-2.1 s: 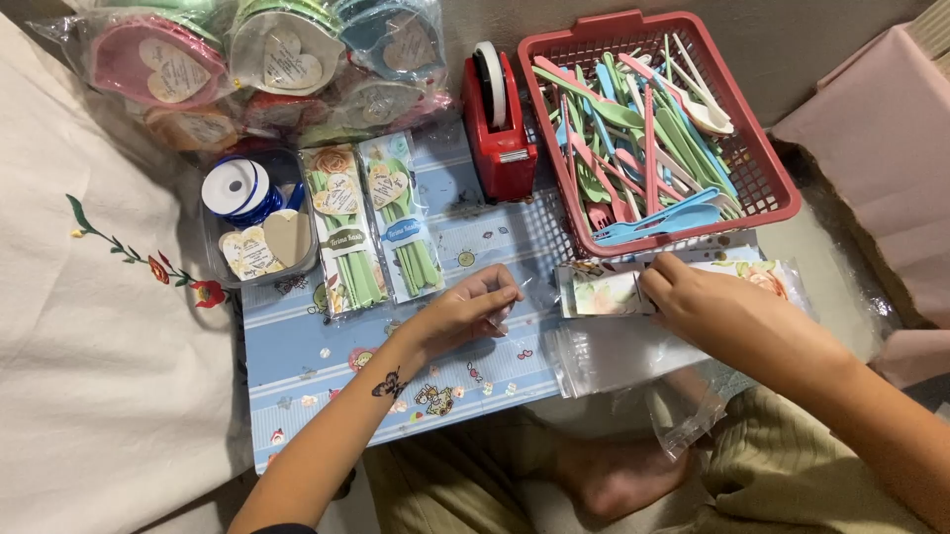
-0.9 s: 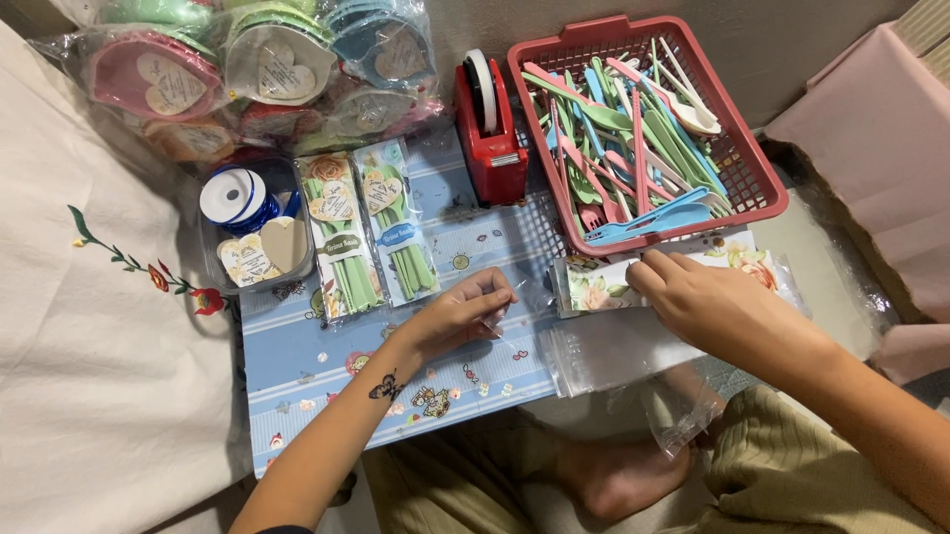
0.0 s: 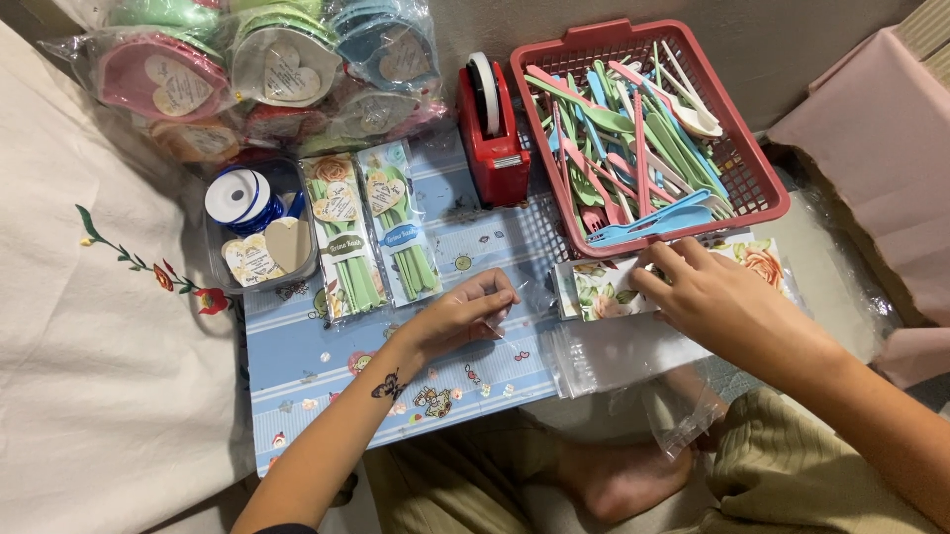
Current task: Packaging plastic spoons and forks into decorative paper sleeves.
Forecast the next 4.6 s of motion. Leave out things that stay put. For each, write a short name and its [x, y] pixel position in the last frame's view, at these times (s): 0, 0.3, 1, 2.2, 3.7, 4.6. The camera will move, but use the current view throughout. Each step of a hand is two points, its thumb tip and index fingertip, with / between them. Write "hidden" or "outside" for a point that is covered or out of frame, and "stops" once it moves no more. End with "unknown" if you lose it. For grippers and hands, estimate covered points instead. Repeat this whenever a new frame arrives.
floral paper card with green label: [680, 280] [684, 282] [686, 287] [680, 295] [646, 340] [642, 341]
right hand: [685, 298]/[644, 277] [705, 302]/[641, 268] [667, 312]/[649, 277] [639, 333]/[644, 284] [615, 383]/[625, 352] [615, 380]/[624, 353]

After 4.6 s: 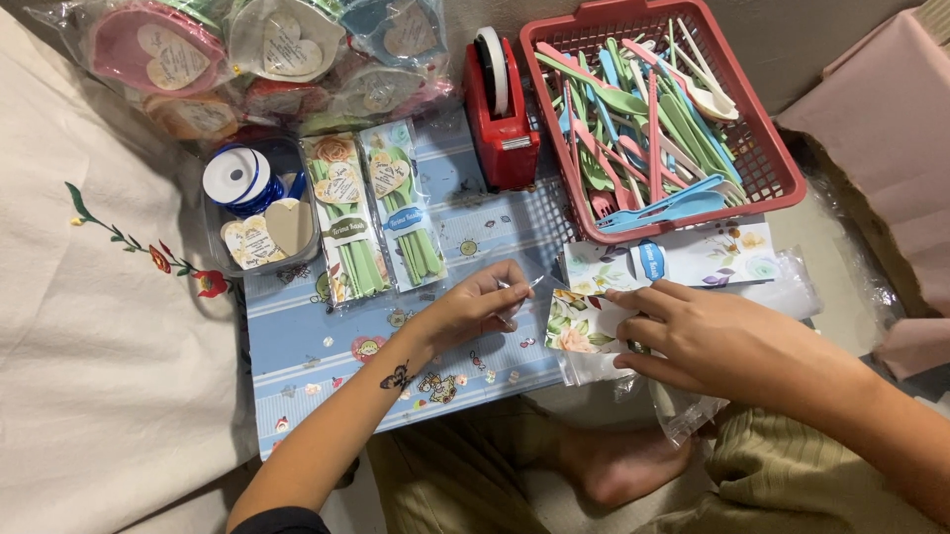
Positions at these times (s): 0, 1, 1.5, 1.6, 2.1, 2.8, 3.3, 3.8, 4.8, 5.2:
floral paper card with green label: [653, 329] [652, 335] [652, 334] [652, 337] [642, 324] [626, 316] [618, 315] [586, 301] [540, 291] [533, 279]
left hand: [527, 290]/[519, 298] [526, 293]/[518, 301] [527, 293]/[545, 282] [527, 295]/[547, 281] [533, 307]/[535, 301] [531, 303]/[520, 304] [538, 320]/[560, 293] [526, 309]/[530, 297] [532, 320]/[535, 328] [517, 293]/[515, 311]
right hand: [625, 369]/[634, 341] [622, 380]/[621, 339] [628, 379]/[620, 334] [626, 380]/[618, 338] [617, 362]/[619, 325] [587, 353]/[602, 313] [585, 352]/[594, 306] [598, 355]/[567, 305] [591, 362]/[583, 297] [645, 348]/[604, 343]

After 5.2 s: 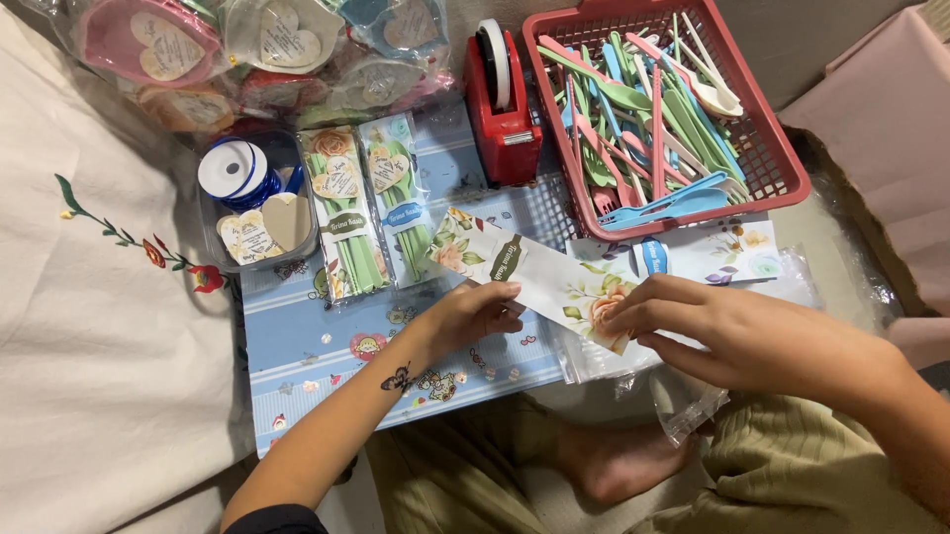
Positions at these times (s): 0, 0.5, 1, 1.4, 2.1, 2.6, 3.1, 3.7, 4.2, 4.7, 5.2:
floral paper card with green label: [534, 276] [520, 296] [492, 299] [511, 267] [502, 293] [481, 289] [466, 285] [557, 273] [555, 273] [559, 277] [551, 260]
clear plastic sleeve: [512, 267] [508, 288] [487, 295] [508, 265] [499, 290] [481, 289] [466, 285] [557, 273] [555, 273] [559, 277] [554, 260]
left hand: [518, 290]/[515, 308] [540, 335]/[535, 346] [549, 376]/[538, 391] [521, 276]/[521, 307] [543, 340]/[526, 344] [567, 366]/[556, 320] [555, 371]/[512, 332] [483, 242]/[512, 255] [488, 246]/[514, 259] [503, 273]/[519, 274] [491, 248]/[525, 271]
right hand: [648, 347]/[606, 341] [609, 370]/[573, 290] [574, 376]/[555, 336] [598, 334]/[582, 336] [595, 336]/[577, 335] [573, 344]/[573, 330] [560, 335]/[542, 326] [669, 312]/[614, 295] [666, 317]/[610, 292] [668, 317]/[618, 300] [777, 192]/[753, 179]

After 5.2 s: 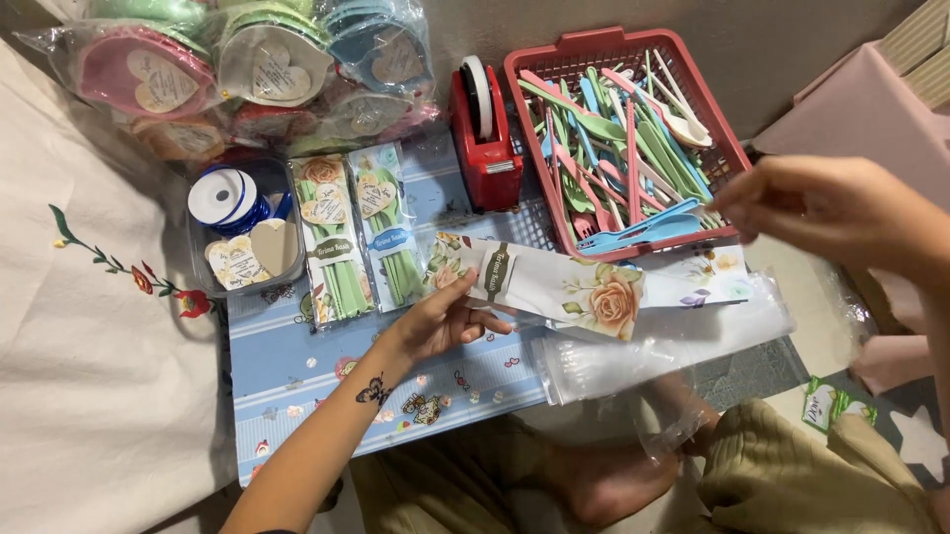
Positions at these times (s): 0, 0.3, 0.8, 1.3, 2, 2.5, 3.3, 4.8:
floral paper card with green label: [534, 283] [538, 288] [537, 285] [537, 289] [538, 291] [534, 290] [528, 281] [506, 246]
clear plastic sleeve: [537, 283] [541, 288] [540, 285] [540, 289] [541, 291] [537, 290] [531, 281] [516, 245]
white plastic spoon: [669, 117] [669, 117] [669, 117] [669, 117] [669, 117] [674, 120] [709, 114] [627, 225]
green plastic spoon: [582, 116] [582, 116] [571, 90] [602, 119] [640, 190] stops
left hand: [476, 272]/[509, 295] [478, 274]/[511, 300] [467, 274]/[506, 289] [475, 276]/[510, 297] [477, 277]/[511, 295] [475, 276]/[508, 295] [470, 270]/[501, 288] [460, 256]/[464, 271]
right hand: [741, 221]/[719, 209] [682, 139]/[665, 145] [603, 144]/[599, 116] [639, 125]/[631, 115] [679, 181]/[682, 186] [704, 145]/[696, 130] [763, 133]/[769, 140] [699, 216]/[698, 211]

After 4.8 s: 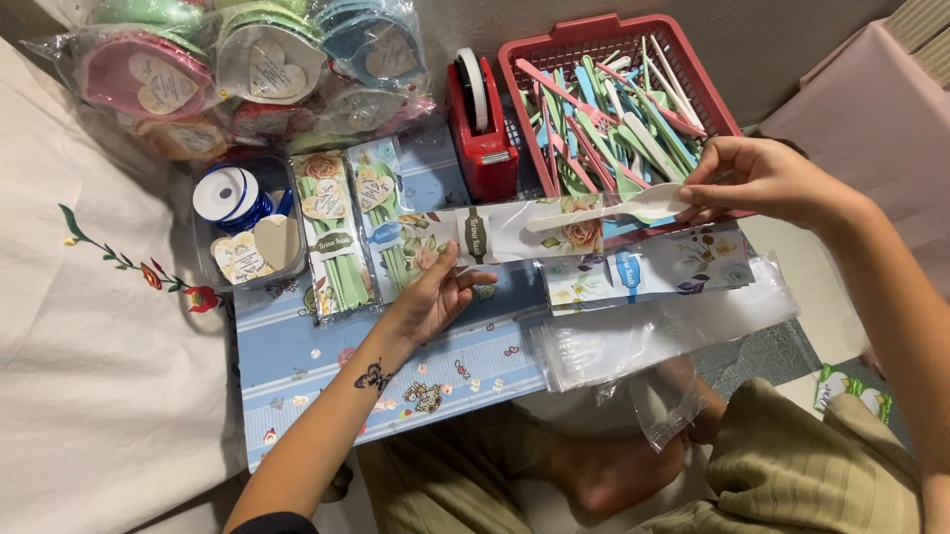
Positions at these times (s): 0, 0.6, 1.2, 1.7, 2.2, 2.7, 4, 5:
white plastic spoon: [620, 209] [557, 217] [529, 224] [491, 252] [487, 251] [489, 242] [493, 254] [496, 254]
white plastic fork: hidden hidden hidden hidden hidden [655, 140] [687, 130] [685, 129]
green plastic fork: hidden hidden hidden hidden hidden [669, 149] [686, 77] [647, 149]
left hand: [457, 245]/[461, 260] [457, 246]/[488, 269] [435, 240]/[476, 252] [450, 243]/[467, 262] [436, 238]/[466, 269] [442, 241]/[473, 250] [446, 243]/[483, 261] [449, 242]/[480, 263]
right hand: [693, 199]/[693, 193] [628, 203]/[621, 198] [605, 207]/[619, 166] [560, 245]/[547, 167] [565, 240]/[553, 231] [701, 103]/[699, 95] [684, 107]/[686, 105] [698, 147]/[686, 126]

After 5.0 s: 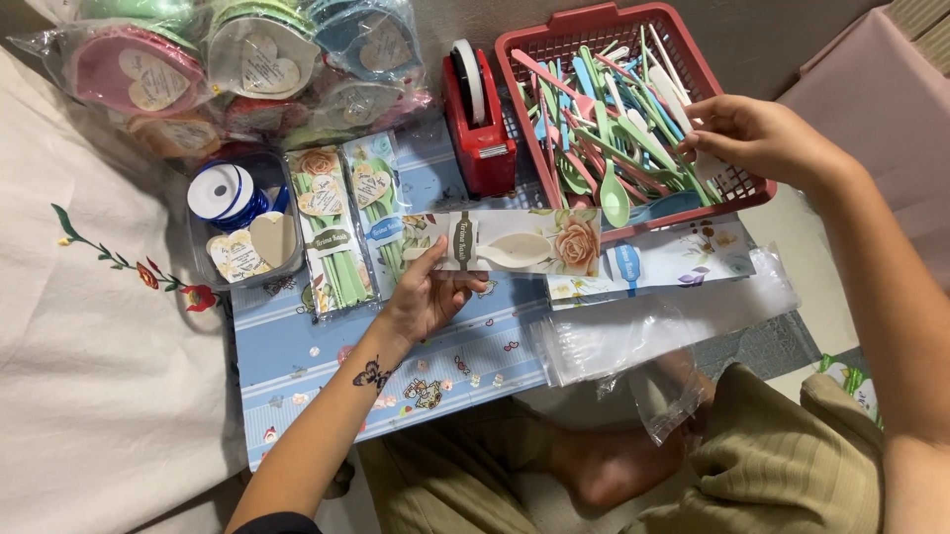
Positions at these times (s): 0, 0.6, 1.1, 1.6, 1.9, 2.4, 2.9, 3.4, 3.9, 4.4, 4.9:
floral paper card with green label: [500, 242] [481, 216] [480, 220] [487, 221] [487, 222] [488, 232] [485, 234] [493, 245] [498, 250] [496, 238] [506, 256]
clear plastic sleeve: [509, 242] [490, 215] [489, 218] [496, 219] [495, 220] [496, 230] [494, 232] [502, 244] [506, 250] [505, 238] [515, 258]
white plastic spoon: [493, 251] [478, 227] [479, 228] [485, 233] [484, 235] [485, 245] [483, 246] [488, 258] [492, 259] [487, 250] [496, 265]
white plastic fork: [683, 122] [681, 163] [657, 172] [573, 212] [547, 210] [537, 227] [527, 228] [516, 240] [492, 257] [494, 245] [503, 261]
left hand: [446, 239]/[477, 259] [434, 228]/[460, 240] [436, 229]/[445, 240] [441, 233]/[442, 254] [449, 239]/[460, 250] [425, 225]/[471, 258] [432, 233]/[457, 250] [438, 236]/[458, 254] [445, 235]/[482, 255] [437, 235]/[468, 245] [450, 242]/[486, 258]
right hand: [696, 139]/[684, 117] [726, 150]/[723, 162] [703, 154]/[703, 172] [629, 200]/[617, 192] [614, 199]/[616, 190] [607, 209]/[603, 203] [607, 216]/[589, 208] [594, 240]/[592, 188] [556, 256]/[544, 245] [678, 109]/[677, 97] [708, 87]/[699, 87]

